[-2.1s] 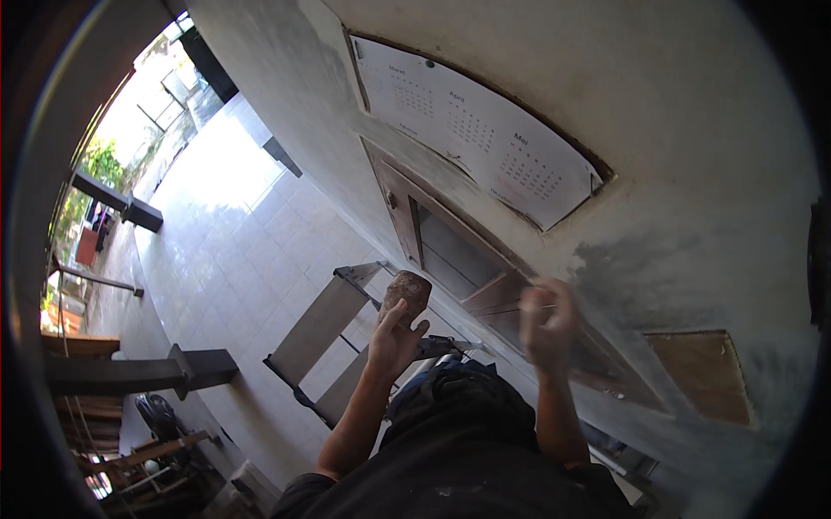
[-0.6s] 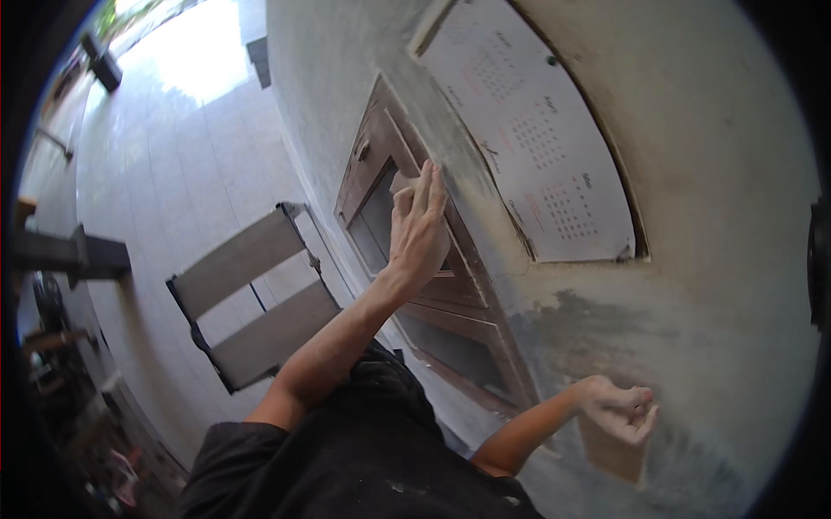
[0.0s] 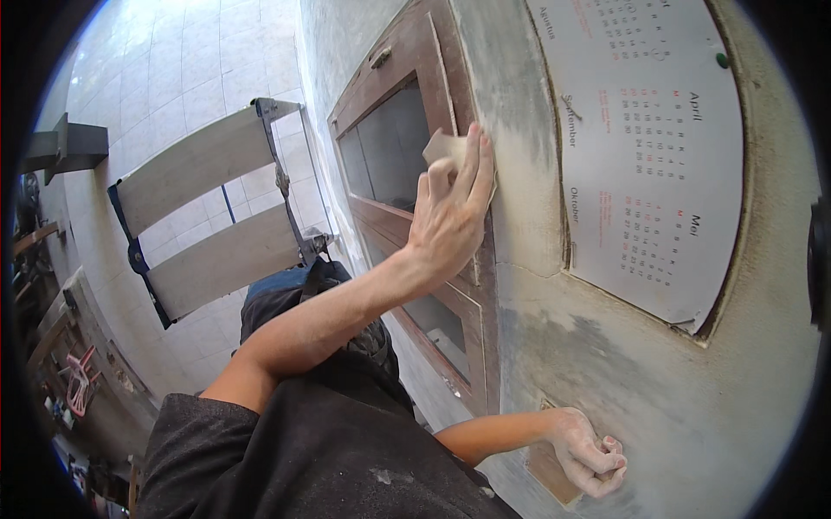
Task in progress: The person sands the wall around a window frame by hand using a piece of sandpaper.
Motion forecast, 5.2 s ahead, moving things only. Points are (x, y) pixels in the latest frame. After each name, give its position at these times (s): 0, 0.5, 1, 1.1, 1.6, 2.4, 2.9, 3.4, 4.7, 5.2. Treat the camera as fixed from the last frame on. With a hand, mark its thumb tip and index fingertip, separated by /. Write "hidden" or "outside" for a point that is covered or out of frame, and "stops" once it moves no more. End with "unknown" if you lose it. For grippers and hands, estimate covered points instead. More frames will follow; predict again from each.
folded sheet of sandpaper: (454, 156) (436, 94) (445, 122) (452, 134) (436, 100) (449, 124) (451, 130) (439, 140) (472, 152) (461, 108)
left hand: (460, 182)/(479, 128) (452, 143)/(465, 85) (454, 158)/(472, 101) (458, 171)/(479, 116) (457, 146)/(473, 89) (464, 175)/(484, 119) (463, 185)/(483, 126) (463, 177)/(467, 119) (469, 192)/(496, 128) (472, 160)/(486, 88)

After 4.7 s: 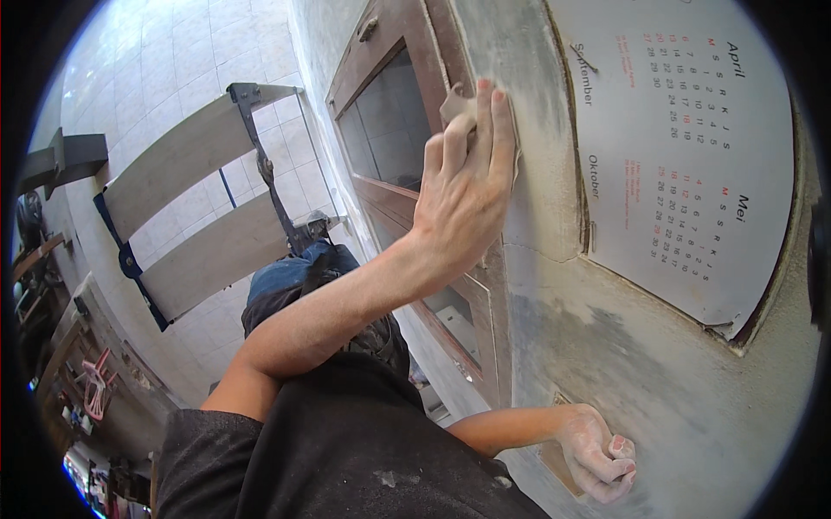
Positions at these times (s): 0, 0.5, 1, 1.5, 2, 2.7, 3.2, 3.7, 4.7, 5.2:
folded sheet of sandpaper: (467, 118) (452, 70) (458, 101) (460, 123) (428, 80) (462, 126) (462, 109) (449, 87) (439, 69) (456, 142)
left hand: (468, 164)/(494, 89) (469, 127)/(478, 44) (470, 157)/(481, 83) (472, 164)/(476, 95) (459, 132)/(470, 82) (474, 174)/(496, 121) (505, 154)/(499, 98) (502, 131)/(492, 76) (508, 115)/(489, 69) (509, 173)/(497, 129)

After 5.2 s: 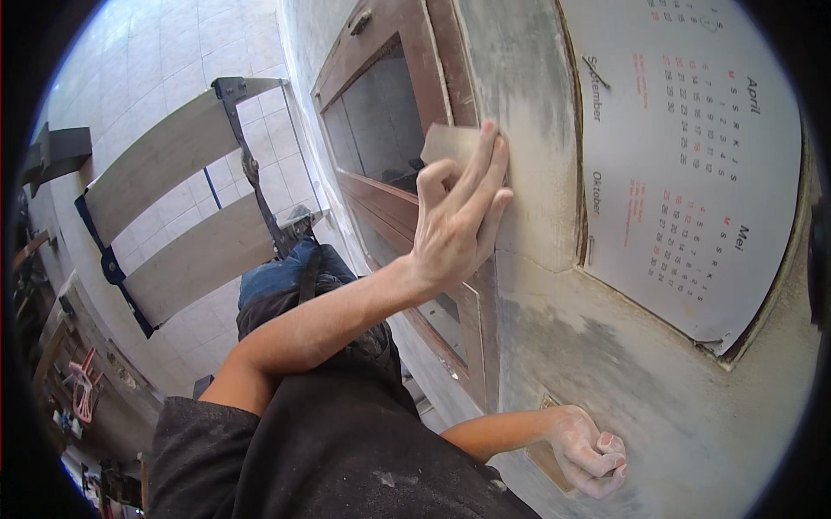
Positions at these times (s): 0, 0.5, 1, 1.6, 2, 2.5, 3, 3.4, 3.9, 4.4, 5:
folded sheet of sandpaper: (456, 147) (466, 99) (461, 71) (480, 122) (474, 122) (346, 158) (290, 179) (323, 198) (340, 228) (388, 211) (391, 218)
left hand: (509, 181)/(499, 135) (527, 131)/(508, 84) (529, 125)/(516, 77) (532, 168)/(524, 122) (517, 172)/(519, 128) (334, 160)/(351, 137) (252, 148)/(287, 156) (284, 166)/(317, 181) (325, 245)/(338, 230) (194, 63)/(193, 67) (198, 70)/(192, 95)
right hand: (625, 462)/(626, 466) (627, 463)/(630, 466) (626, 461)/(629, 464) (622, 462)/(627, 465) (619, 455)/(626, 458) (572, 396)/(580, 401) (333, 229)/(336, 213) (317, 224)/(321, 204) (299, 253)/(347, 226) (355, 237)/(379, 220) (406, 233)/(427, 218)

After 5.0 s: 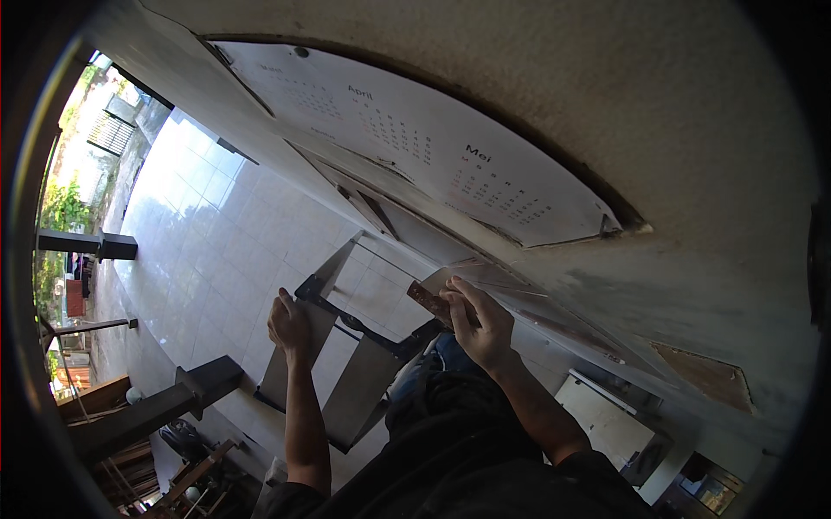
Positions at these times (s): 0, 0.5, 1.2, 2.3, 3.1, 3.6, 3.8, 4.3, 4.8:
folded sheet of sandpaper: (435, 297) (434, 309) (442, 288) (423, 224) (435, 237) (417, 221) (428, 233) (450, 244) (448, 233)
left hand: (281, 290)/(291, 302) (275, 292)/(271, 292) (440, 292)/(444, 271) (304, 282)/(293, 271) (276, 233)/(291, 238) (340, 227)/(341, 229) (342, 235)/(342, 234) stops
right hand: (453, 298)/(455, 281) (448, 307)/(459, 290) (458, 282)/(465, 281) (437, 207)/(454, 242) (445, 213)/(464, 255) (428, 203)/(449, 241) (442, 215)/(459, 253) (460, 223)/(474, 260) (461, 208)/(481, 247)

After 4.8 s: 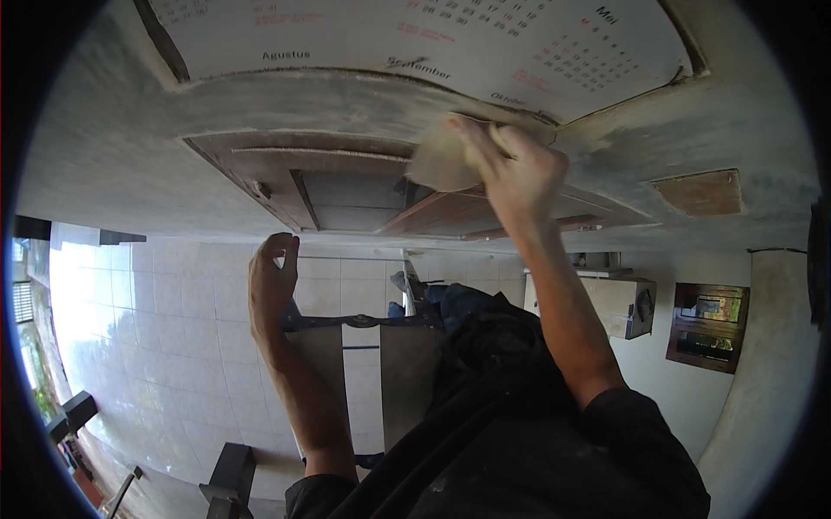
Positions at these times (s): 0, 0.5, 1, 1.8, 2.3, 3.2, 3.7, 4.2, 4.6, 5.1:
folded sheet of sandpaper: (445, 157) (401, 140) (405, 144) (387, 143) (451, 163) (452, 162) (448, 166) (447, 168) (420, 158) (427, 158)
right hand: (452, 122)/(487, 156) (431, 111)/(469, 146) (431, 116)/(474, 153) (412, 116)/(459, 155) (461, 139)/(506, 179) (438, 130)/(479, 165) (456, 143)/(495, 178) (447, 137)/(496, 175) (422, 130)/(468, 165) (432, 124)/(481, 160)

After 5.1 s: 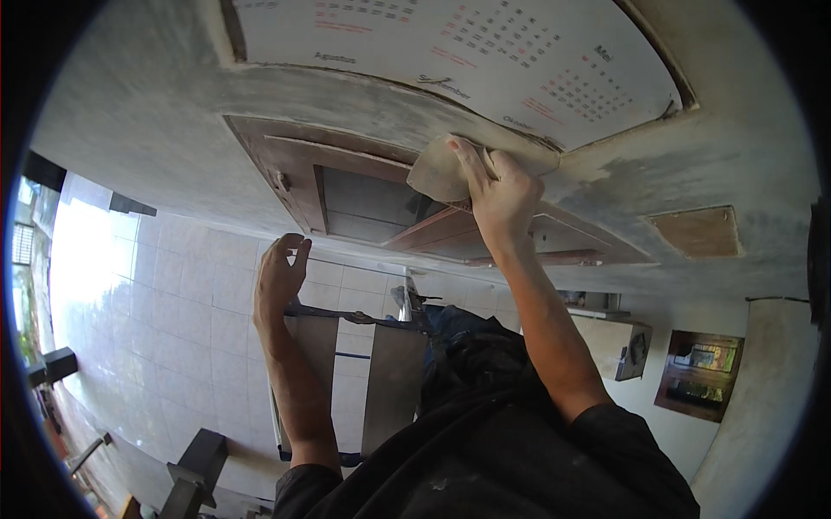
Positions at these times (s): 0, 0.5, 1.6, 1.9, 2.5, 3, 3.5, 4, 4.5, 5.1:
folded sheet of sandpaper: (443, 170) (440, 149) (414, 158) (399, 170) (444, 182) (442, 195) (434, 181) (443, 166) (444, 180) (438, 171)
left hand: (306, 242)/(301, 240) (305, 239)/(299, 237) (302, 242)/(295, 240) (304, 243)/(297, 239) (302, 240)/(297, 237) (358, 213)/(355, 197) (418, 156)/(404, 158) (425, 137)/(398, 156) (428, 147)/(403, 161) (427, 144)/(406, 161)
right hand: (451, 140)/(491, 179) (450, 127)/(495, 168) (418, 138)/(462, 174) (401, 145)/(442, 175) (457, 156)/(489, 188) (441, 184)/(463, 181) (451, 173)/(464, 182) (462, 153)/(483, 178) (460, 161)/(483, 191) (457, 165)/(481, 189)

